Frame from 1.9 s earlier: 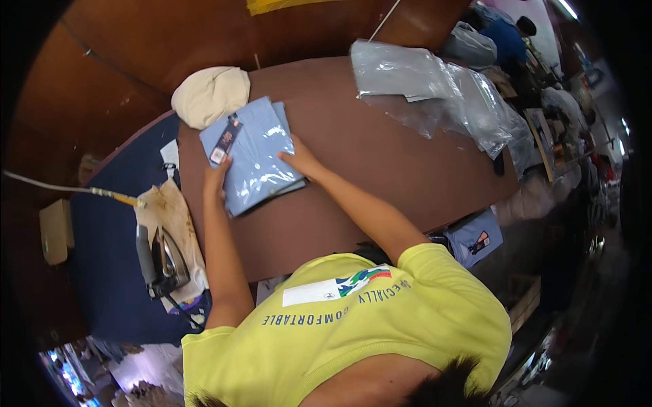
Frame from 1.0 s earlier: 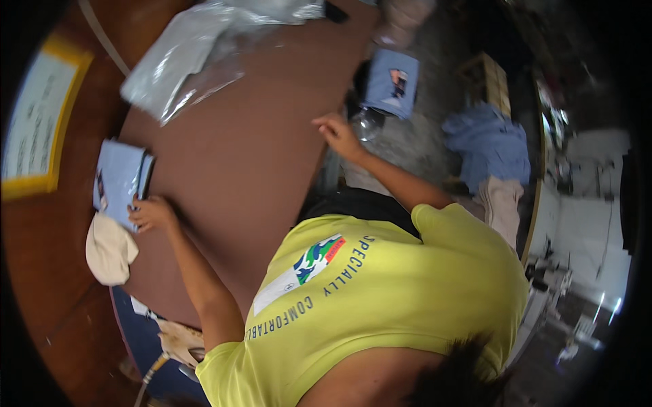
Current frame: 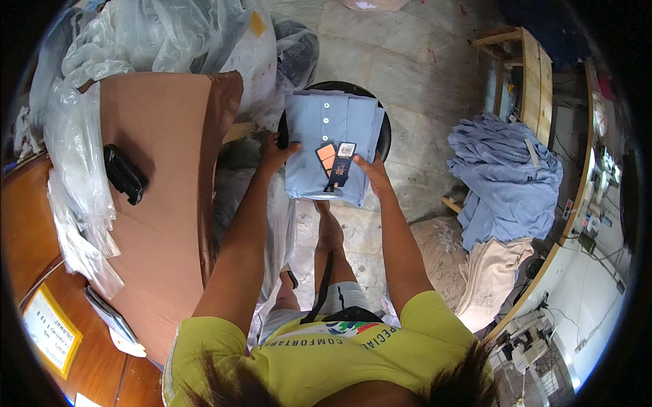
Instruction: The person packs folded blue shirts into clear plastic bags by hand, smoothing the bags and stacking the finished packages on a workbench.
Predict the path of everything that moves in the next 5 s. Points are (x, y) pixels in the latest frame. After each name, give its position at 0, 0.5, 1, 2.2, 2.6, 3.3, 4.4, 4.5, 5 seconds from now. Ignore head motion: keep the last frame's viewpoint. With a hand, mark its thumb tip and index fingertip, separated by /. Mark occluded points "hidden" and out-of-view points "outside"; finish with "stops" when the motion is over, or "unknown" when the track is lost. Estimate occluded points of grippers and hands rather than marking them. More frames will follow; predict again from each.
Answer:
stack of folded blue shirts: (332, 148) (339, 149) (351, 150) (130, 225) (131, 216) (129, 191) stops
folded blue shirt: (332, 144) (339, 145) (347, 147) (123, 232) (123, 226) (122, 278) (164, 325) stops
navy and orange hang tags: (336, 163) (353, 163) (375, 169) (121, 224) (122, 217) (120, 281) (172, 327) (172, 327) (172, 317)
left hand: (297, 145)/(285, 134) (317, 152)/(308, 146) (328, 161)/(307, 150) (144, 278)/(154, 266) (150, 274)/(155, 268) (153, 321)/(144, 309) (204, 343)/(199, 340) stops
right hand: (354, 156)/(366, 143) (366, 155)/(370, 151) (393, 162)/(382, 164) (122, 217)/(128, 190) (133, 214)/(133, 190) (130, 284)/(116, 265) (196, 332)/(189, 331) (185, 329)/(174, 322) (178, 318)/(156, 308)

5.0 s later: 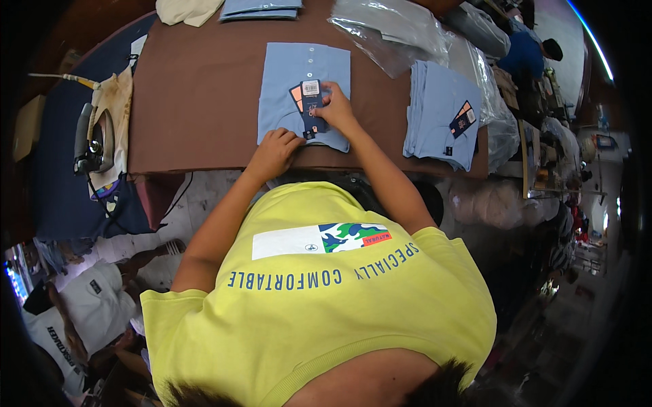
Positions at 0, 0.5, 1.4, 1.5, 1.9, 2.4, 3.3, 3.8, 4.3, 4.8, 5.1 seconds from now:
navy and orange hang tags: (311, 106) (324, 104) (332, 96) (331, 96) (334, 109) (341, 104) (302, 112) (307, 120) (330, 116) (319, 105) (319, 103)
left hand: (293, 153)/(304, 140) (313, 116)/(307, 104) (307, 123)/(309, 123) (303, 123)/(304, 121) (308, 113)/(308, 105) (315, 111)/(319, 103) (306, 119)/(306, 116) (300, 124)/(306, 119) (293, 120)/(294, 115) (297, 126)/(303, 110) (300, 128)/(309, 113)
right hand: (312, 114)/(321, 87) (327, 105)/(325, 95) (340, 95)/(340, 85) (339, 95)/(340, 85) (345, 104)/(347, 99) (349, 100)/(353, 90) (336, 89)/(335, 82) (316, 131)/(312, 105) (351, 118)/(354, 109) (339, 101)/(337, 94) (330, 91)/(329, 81)

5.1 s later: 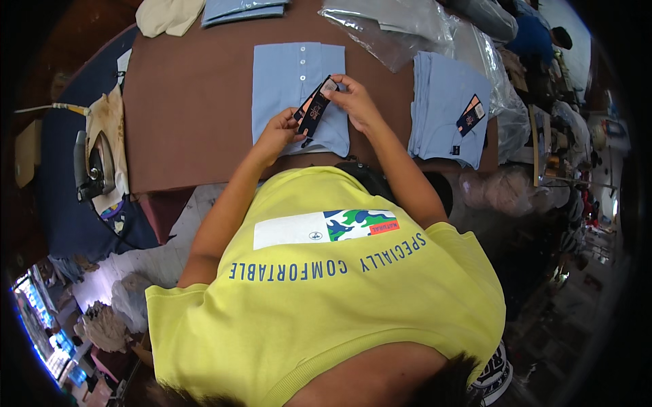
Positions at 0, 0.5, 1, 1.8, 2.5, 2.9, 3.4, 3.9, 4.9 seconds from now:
clear plastic bag: hidden (373, 28) (368, 33) (299, 44) (279, 61) (300, 96) (297, 95) (296, 95) (294, 132)
left hand: (297, 135)/(306, 118) (253, 118)/(246, 103) (355, 39)/(346, 37) (268, 33)/(274, 27) (272, 86)/(294, 73) (294, 150)/(289, 126) (296, 138)/(289, 126) (285, 132)/(276, 131) (200, 131)/(187, 125)
right hand: (326, 93)/(324, 82) (367, 57)/(375, 48) (361, 46)/(365, 46) (385, 38)/(389, 27) (324, 54)/(304, 24) (361, 134)/(360, 128) (350, 118)/(347, 107) (343, 126)/(338, 108) (362, 146)/(350, 125)

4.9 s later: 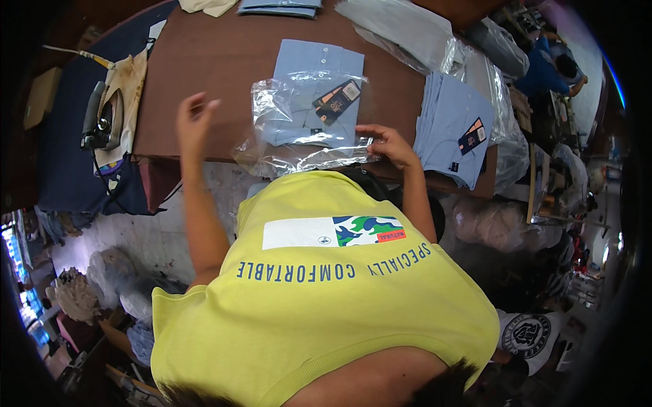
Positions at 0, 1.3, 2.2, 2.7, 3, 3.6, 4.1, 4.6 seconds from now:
clear plastic bag: (304, 127) (247, 119) (294, 29) (311, 23) (315, 18) outside (329, 23) (330, 37)
left hand: (217, 102)/(206, 95) (245, 108)/(251, 105) (210, 9)/outside (320, 51)/(336, 41) (277, 21)/(283, 7) outside (289, 48)/(290, 43) (268, 50)/(271, 46)
right hand: (367, 149)/(358, 128) (324, 76)/(335, 45) (386, 8)/(391, 0) (343, 51)/(342, 31) (359, 20)/(353, 19) (385, 9)/outside (365, 67)/(368, 66) (359, 93)/(362, 90)

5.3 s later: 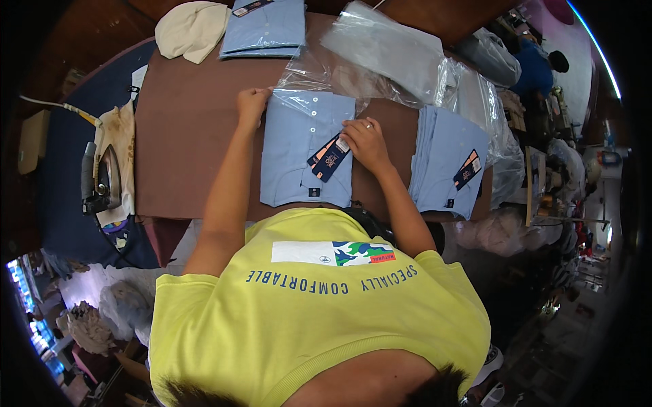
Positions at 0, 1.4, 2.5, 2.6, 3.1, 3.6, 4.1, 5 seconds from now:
folded blue shirt: (308, 148) (308, 148) (312, 132) (315, 124) (316, 127) (316, 129) (313, 137) (322, 135)
navy and orange hang tags: (330, 156) (330, 156) (332, 137) (334, 126) (336, 135) (336, 136) (332, 146) (341, 135)
clear plastic bag: (317, 79) (309, 127) (311, 124) (314, 120) (315, 122) (314, 123) (312, 134) (322, 129)
left hand: (271, 89)/(270, 92) (260, 190)/(255, 181) (269, 164)/(266, 159) (270, 160)/(264, 146) (279, 174)/(282, 165) (282, 172)/(284, 164) (282, 179)/(287, 173) (302, 182)/(307, 170)
right hand: (343, 137)/(346, 132) (357, 187)/(356, 185) (353, 162)/(351, 150) (355, 159)/(355, 143) (348, 189)/(346, 167) (347, 173)/(346, 165) (347, 177)/(342, 173) (321, 197)/(325, 174)

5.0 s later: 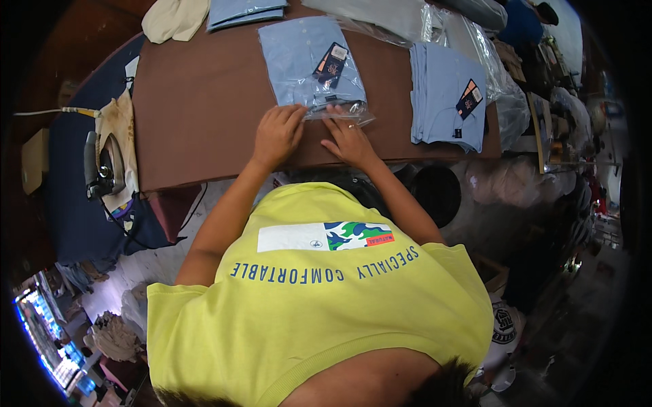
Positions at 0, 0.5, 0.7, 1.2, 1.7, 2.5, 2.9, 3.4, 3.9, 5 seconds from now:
folded blue shirt: (312, 66) (309, 66) (310, 67) (314, 66) (320, 56) (313, 80) stops
clear plastic bag: (314, 71) (313, 75) (312, 73) (313, 77) (309, 63) (309, 84) (315, 90) (316, 97) (313, 96) (313, 110)
left hand: (301, 122)/(305, 109) (312, 125)/(314, 110) (321, 113)/(322, 100) (299, 126)/(299, 112) (277, 101)/(290, 102) (342, 105)/(348, 80) unknown
right hand: (324, 141)/(325, 117) (317, 127)/(322, 101) (321, 142)/(322, 117) (345, 90)/(348, 89) (286, 105)/(290, 88) (346, 131)/(348, 124) (362, 164)/(357, 160) (318, 180)/(310, 155) (312, 131)/(300, 110) (357, 164)/(350, 153)

